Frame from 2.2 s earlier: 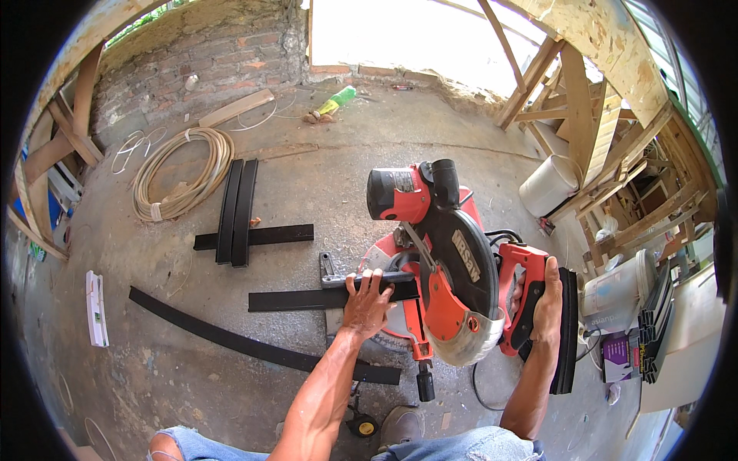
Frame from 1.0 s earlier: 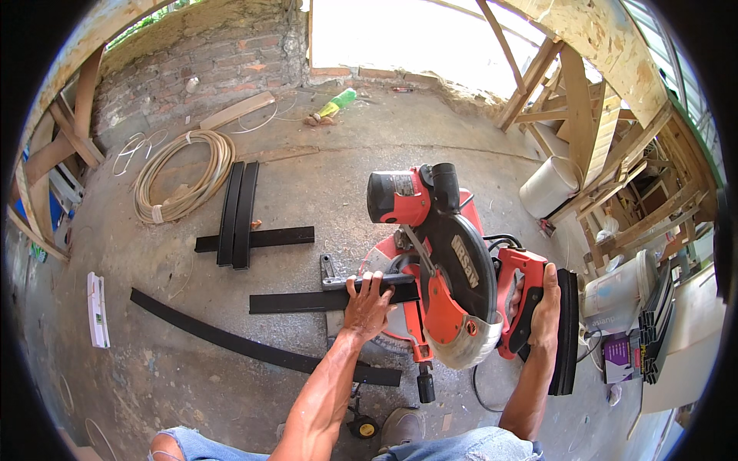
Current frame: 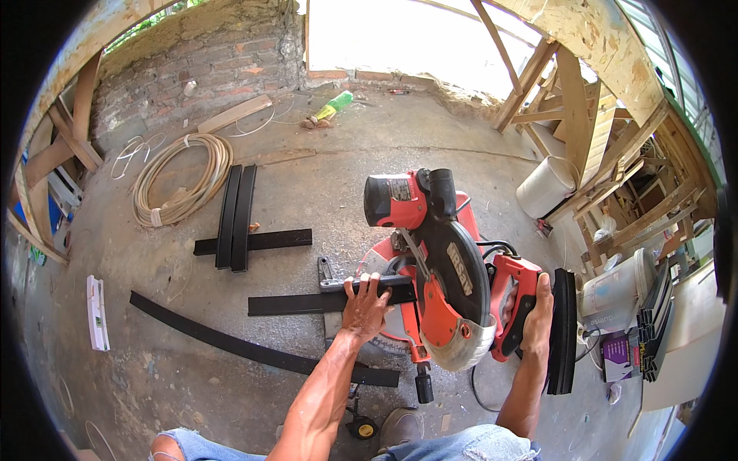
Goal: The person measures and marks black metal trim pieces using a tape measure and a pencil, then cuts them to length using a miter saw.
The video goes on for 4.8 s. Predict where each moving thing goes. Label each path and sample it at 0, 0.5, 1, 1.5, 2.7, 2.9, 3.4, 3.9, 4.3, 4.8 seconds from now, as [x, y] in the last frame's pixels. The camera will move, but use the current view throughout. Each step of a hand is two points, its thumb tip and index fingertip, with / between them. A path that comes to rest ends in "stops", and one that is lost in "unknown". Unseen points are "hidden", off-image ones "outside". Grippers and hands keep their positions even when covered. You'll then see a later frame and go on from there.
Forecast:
black rectangular metal trim piece: [331, 302] [331, 302] [330, 303] [330, 303] [333, 301] [326, 301] [328, 301] [323, 297] [295, 294] [159, 345]
red and black miter saw: [438, 275] [437, 277] [435, 281] [434, 286] [435, 285] [439, 271] [439, 235] [436, 248] stops
black and yellow tape measure: [364, 429] [364, 429] [364, 429] [364, 429] [364, 429] [364, 429] [364, 429] [364, 429] [355, 426] [350, 414]
left hand: [389, 309]/[388, 290] [390, 308]/[387, 290] [390, 308]/[388, 289] [388, 309]/[388, 290] [390, 307]/[389, 289] [383, 308]/[382, 290] [378, 308]/[382, 291] [274, 295]/[263, 312] [246, 274]/[253, 279] [131, 337]/[107, 271]
right hand: [551, 274]/[515, 290] [547, 283]/[512, 295] [543, 296]/[509, 305] [536, 313]/[501, 316] [540, 309]/[503, 313] [542, 267]/[507, 283] [543, 174]/[517, 182] [424, 379]/[423, 375] [351, 440]/[340, 423] [352, 428]/[336, 404]

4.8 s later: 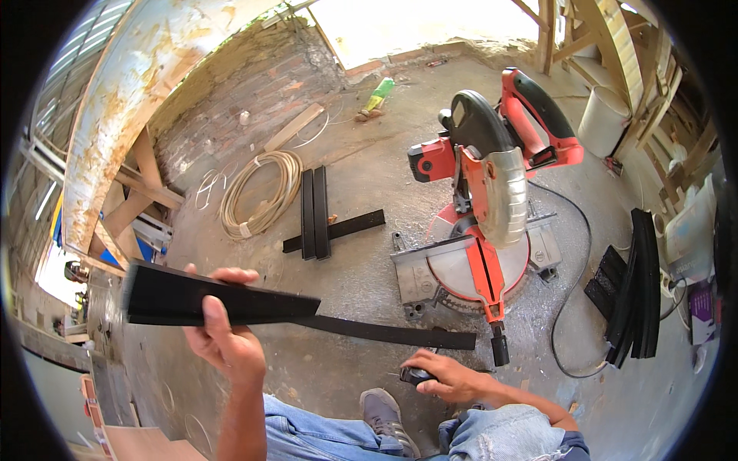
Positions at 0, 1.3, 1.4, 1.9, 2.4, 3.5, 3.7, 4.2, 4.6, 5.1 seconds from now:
black rectangular metal trim piece: [231, 303] [265, 319] [263, 310] [271, 315] [268, 315] [261, 326] [261, 326] [261, 326] [320, 323] [371, 318]
black and yellow tape measure: [416, 375] [433, 375] [427, 372] [409, 363] [411, 359] [436, 323] [436, 321] [435, 331] [438, 374] [433, 383]
left hand: [209, 296]/[193, 261] [244, 286]/[257, 289] [215, 283]/[247, 275] [218, 289]/[267, 283] [209, 289]/[264, 284] [150, 305]/[184, 298] [151, 305]/[184, 298] [166, 303]/[201, 294] [328, 296]/[323, 305] [403, 285]/[391, 290]
right hand: [418, 388]/[407, 367] [431, 382]/[428, 369] [424, 374]/[419, 365] [408, 367]/[403, 351] [410, 363]/[405, 346] [424, 342]/[416, 313] [424, 340]/[416, 310] [421, 348]/[417, 319] [429, 383]/[436, 358] [402, 366]/[406, 355]

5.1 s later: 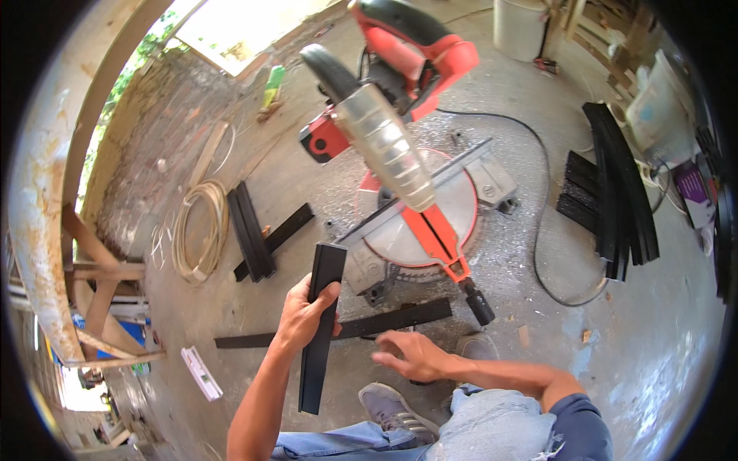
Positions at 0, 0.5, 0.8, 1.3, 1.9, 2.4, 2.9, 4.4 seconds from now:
black rectangular metal trim piece: [319, 328] [373, 269] [357, 267] [346, 258] [351, 257] stops
red and black miter saw: [392, 167] [392, 167] [392, 167] [392, 167] [412, 166] [427, 192] [435, 197] [429, 190]
left hand: [337, 284]/[332, 290] [405, 263]/[392, 229] [395, 252]/[399, 228] [387, 248]/[399, 226] [394, 244]/[403, 229] [394, 250]/[402, 230] [403, 241]/[403, 227] [406, 239]/[397, 227]
right hand: [380, 359]/[382, 344] [378, 275]/[373, 282] [371, 266]/[365, 267] [443, 249]/[443, 254] [425, 49]/[414, 18] [513, 190]/[530, 133] [530, 205]/[541, 166] [537, 125]/[503, 158]

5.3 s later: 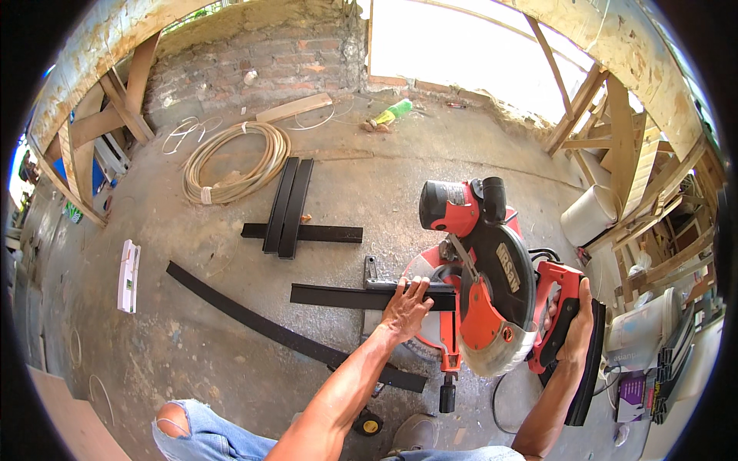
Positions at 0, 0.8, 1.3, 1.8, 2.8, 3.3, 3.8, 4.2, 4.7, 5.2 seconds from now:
right hand: [589, 278]/[560, 289] [586, 285]/[557, 293] [585, 286]/[556, 296] [584, 286]/[556, 293] [584, 287]/[555, 294] stops

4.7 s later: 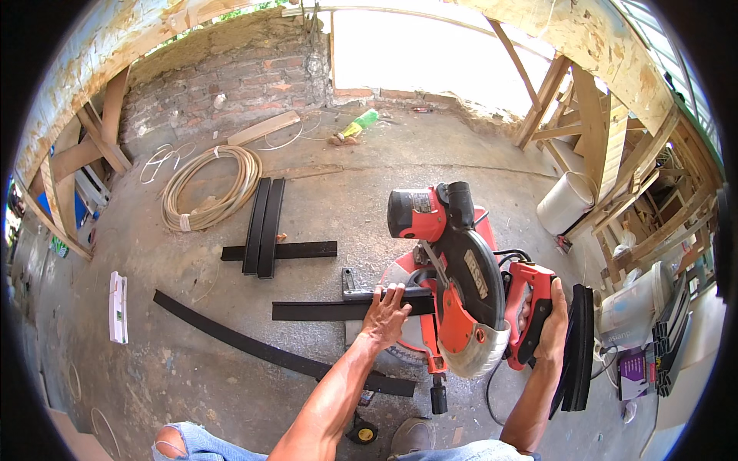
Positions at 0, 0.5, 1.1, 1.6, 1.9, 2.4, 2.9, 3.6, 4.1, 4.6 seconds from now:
right hand: [560, 279]/[531, 292] [559, 280]/[531, 293] [560, 282]/[530, 294] [559, 285]/[529, 294] [559, 285]/[529, 295] [559, 286]/[529, 298] [558, 291]/[528, 305] [556, 302]/[524, 311] [554, 309]/[522, 317] [545, 327]/[512, 330]

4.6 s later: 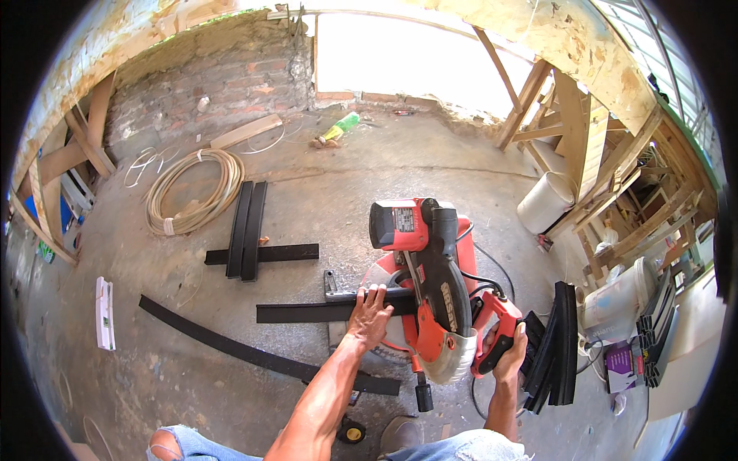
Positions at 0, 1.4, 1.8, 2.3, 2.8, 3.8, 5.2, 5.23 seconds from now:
black rectangular metal trim piece: [334, 312] [343, 308] [315, 322] [290, 345] [283, 349] [257, 312] [225, 288] [224, 287]
red and black miter saw: [431, 298] [430, 261] stops
left hand: [385, 320]/[388, 309] [346, 323]/[335, 290] [294, 335]/[300, 310] [235, 358]/[244, 328] [226, 358]/[234, 328] [218, 349]/[213, 312] [202, 332]/[190, 297] [200, 332]/[185, 296]
right hand: [527, 324]/[495, 328] [520, 264]/[511, 257] [412, 327]/[415, 319] [372, 360]/[379, 343] [371, 363]/[369, 361] [401, 360]/[398, 363] [415, 334]/[407, 336] [412, 340]/[404, 344]

